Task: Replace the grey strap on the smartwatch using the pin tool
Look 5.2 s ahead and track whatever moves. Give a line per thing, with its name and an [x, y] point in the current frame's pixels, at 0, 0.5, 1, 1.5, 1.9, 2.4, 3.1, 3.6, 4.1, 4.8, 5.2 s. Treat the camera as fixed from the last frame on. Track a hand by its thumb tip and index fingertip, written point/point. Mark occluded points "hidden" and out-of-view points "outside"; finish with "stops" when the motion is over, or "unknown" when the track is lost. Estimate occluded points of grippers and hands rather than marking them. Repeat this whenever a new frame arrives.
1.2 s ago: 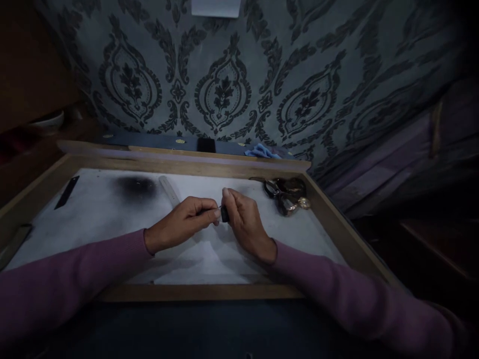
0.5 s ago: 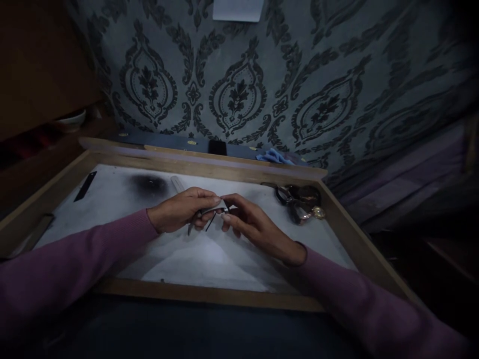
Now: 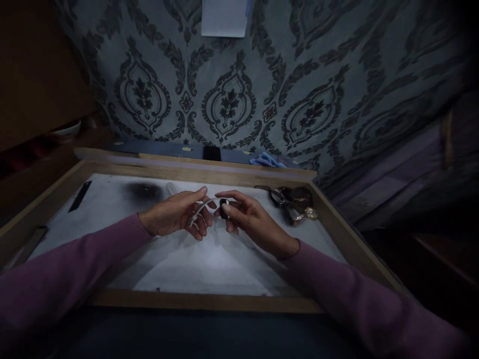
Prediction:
smartwatch with black face and grey buckle strap: [224, 208] [226, 208] [220, 213] [220, 216] [220, 211] [216, 207] [211, 210] [214, 222] [224, 210] [230, 209] [230, 205]
long grey watch strap: [171, 188] [171, 188] [171, 188] [171, 188] [183, 201] [190, 183] [203, 199] [206, 204] [208, 194] [212, 200] [195, 233]
left hand: [210, 187]/[215, 209] [209, 188]/[207, 188] [213, 197]/[215, 197] [182, 186]/[191, 186] [176, 200]/[179, 202] [202, 187]/[194, 197] [212, 208]/[205, 205] [214, 210]/[208, 211] [214, 198]/[212, 206] [215, 190]/[209, 210] [221, 195]/[214, 220]
right hand: [221, 206]/[215, 198] [225, 199]/[226, 204] [218, 203]/[212, 206] [218, 210]/[214, 203] [223, 211]/[221, 201] [221, 209]/[217, 199] [227, 210]/[219, 203] [215, 220]/[205, 220] [220, 215]/[214, 217] [234, 198]/[217, 213] [233, 199]/[224, 210]

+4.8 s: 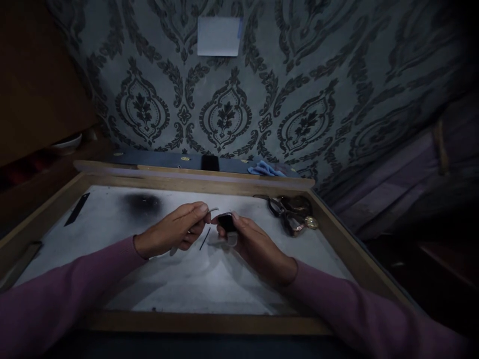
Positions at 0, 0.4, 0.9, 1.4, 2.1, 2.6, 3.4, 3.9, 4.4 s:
long grey watch strap: [207, 214] [191, 248] [201, 233] [201, 237] stops
left hand: [212, 203]/[206, 222] [217, 208]/[211, 233] [224, 218]/[210, 232] [224, 223]/[218, 237] [222, 226]/[215, 241] stops
right hand: [230, 211]/[214, 225] [229, 212]/[221, 222] [228, 221]/[219, 220] [225, 230]/[218, 224] [228, 232]/[218, 224] stops

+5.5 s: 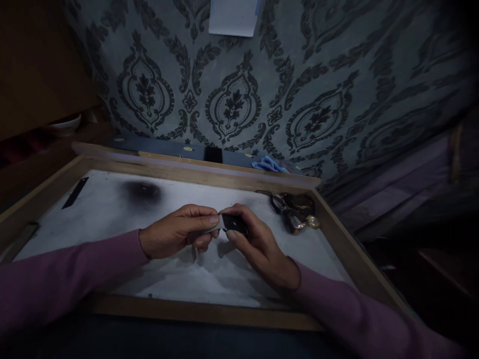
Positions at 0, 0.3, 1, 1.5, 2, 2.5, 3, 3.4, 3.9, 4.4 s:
smartwatch with black face and grey buckle strap: [234, 222] [232, 219] [225, 216] [225, 217] [242, 197] [257, 203] [259, 200] [264, 198] [263, 205] [265, 203]
long grey watch strap: [207, 230] [206, 228] [200, 224] [201, 223] [194, 207] [199, 222] [196, 220] hidden hidden hidden
left hand: [225, 218]/[216, 234] [224, 214]/[215, 231] [220, 209]/[211, 224] [220, 206]/[206, 221] [210, 195]/[205, 207] [210, 228]/[207, 224] [184, 220]/[194, 220] [210, 219]/[229, 214] [215, 223]/[237, 220] [214, 221]/[237, 219]
right hand: [227, 230]/[218, 220] [226, 227]/[219, 219] [232, 215]/[216, 212] [230, 210]/[217, 215] [243, 190]/[234, 194] [258, 196]/[251, 198] [258, 194]/[251, 196] [264, 192]/[256, 192] [267, 197]/[257, 199] [267, 197]/[256, 200]

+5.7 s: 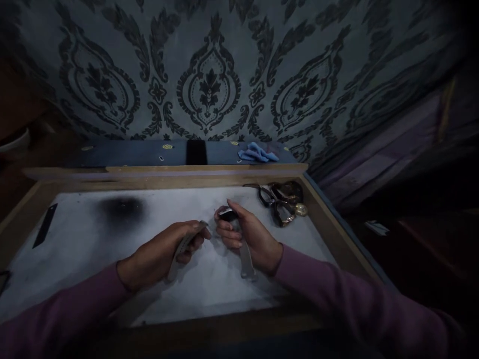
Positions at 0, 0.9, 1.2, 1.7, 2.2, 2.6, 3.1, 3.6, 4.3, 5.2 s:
smartwatch with black face and grey buckle strap: [228, 214] [214, 227] [214, 232] [214, 234] [213, 235] [212, 235] [212, 237] [212, 241] [209, 254] [210, 231]
long grey watch strap: [184, 245] [187, 255] [189, 260] [189, 264] [190, 264] [190, 264] [189, 264] [188, 265] [185, 271] [178, 257]
left hand: [205, 223]/[210, 239] [199, 235]/[202, 248] [202, 238]/[205, 253] [204, 241]/[209, 255] [203, 240]/[205, 252] [203, 241]/[206, 250] [201, 240]/[206, 253] [203, 240]/[202, 260] [206, 248]/[198, 269] [202, 241]/[200, 241]
right hand: [224, 200]/[219, 216] [209, 209]/[207, 223] [208, 218]/[205, 226] [208, 220]/[203, 228] [206, 221]/[202, 230] [206, 218]/[202, 232] [206, 219]/[202, 233] [209, 221]/[203, 237] [209, 233]/[202, 253] [203, 212]/[204, 225]

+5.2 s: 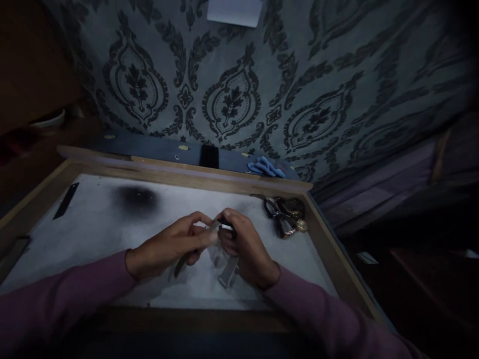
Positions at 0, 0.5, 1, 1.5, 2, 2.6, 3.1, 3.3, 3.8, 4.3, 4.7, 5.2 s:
smartwatch with black face and grey buckle strap: [226, 226] [216, 221] [206, 215] [208, 216] [211, 218] [211, 228] [205, 228] [204, 229] stops
long grey watch strap: [196, 244] [181, 220] [191, 201] [185, 206] [185, 207] [193, 212] [193, 207] [201, 210] [201, 210] [199, 209] [193, 203] [187, 199]
left hand: [222, 233]/[216, 234] [205, 208]/[205, 216] [193, 217]/[194, 212] [189, 216]/[191, 215] [191, 221]/[194, 219] [194, 226]/[200, 224] [198, 201]/[197, 212] [202, 207]/[197, 219] [201, 209]/[204, 214] [200, 208]/[202, 213] [195, 202]/[195, 206] [191, 193]/[188, 200]
right hand: [221, 209]/[218, 221] [218, 207]/[213, 220] [217, 209]/[211, 218] [214, 216]/[210, 211] [217, 213]/[214, 208] [212, 215]/[207, 210] [208, 219]/[209, 223] [208, 220]/[206, 220] [217, 212]/[212, 207] [217, 213]/[212, 206] [218, 211]/[214, 205] [218, 208]/[214, 207]

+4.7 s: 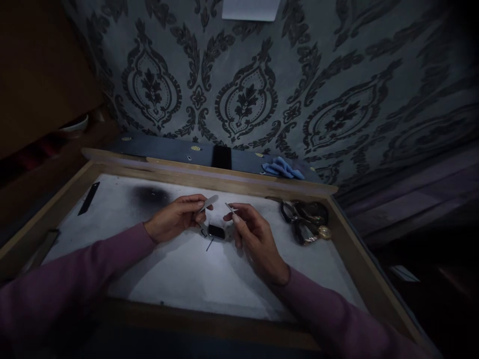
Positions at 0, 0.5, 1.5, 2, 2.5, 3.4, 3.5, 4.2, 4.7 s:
smartwatch with black face and grey buckle strap: [216, 231] [217, 235] [208, 232] [221, 213] [222, 216] [220, 216] [221, 218] [224, 221] [219, 220]
long grey watch strap: [206, 204] [200, 200] [187, 199] [194, 227] [193, 236] [191, 251] [201, 246] [203, 250] [205, 253]
left hand: [208, 204]/[208, 208] [205, 195]/[202, 201] [195, 180]/[196, 195] [208, 218]/[213, 201] [218, 217]/[216, 221] [219, 217]/[220, 222] [220, 220]/[224, 222] [221, 222]/[222, 226] [218, 222]/[228, 216]
right hand: [233, 214]/[228, 207] [232, 210]/[227, 209] [207, 238]/[211, 234] [223, 226]/[221, 206] [243, 237]/[219, 203] [220, 228]/[210, 212] [220, 229]/[209, 213] [220, 223]/[208, 211] [227, 217]/[215, 219]

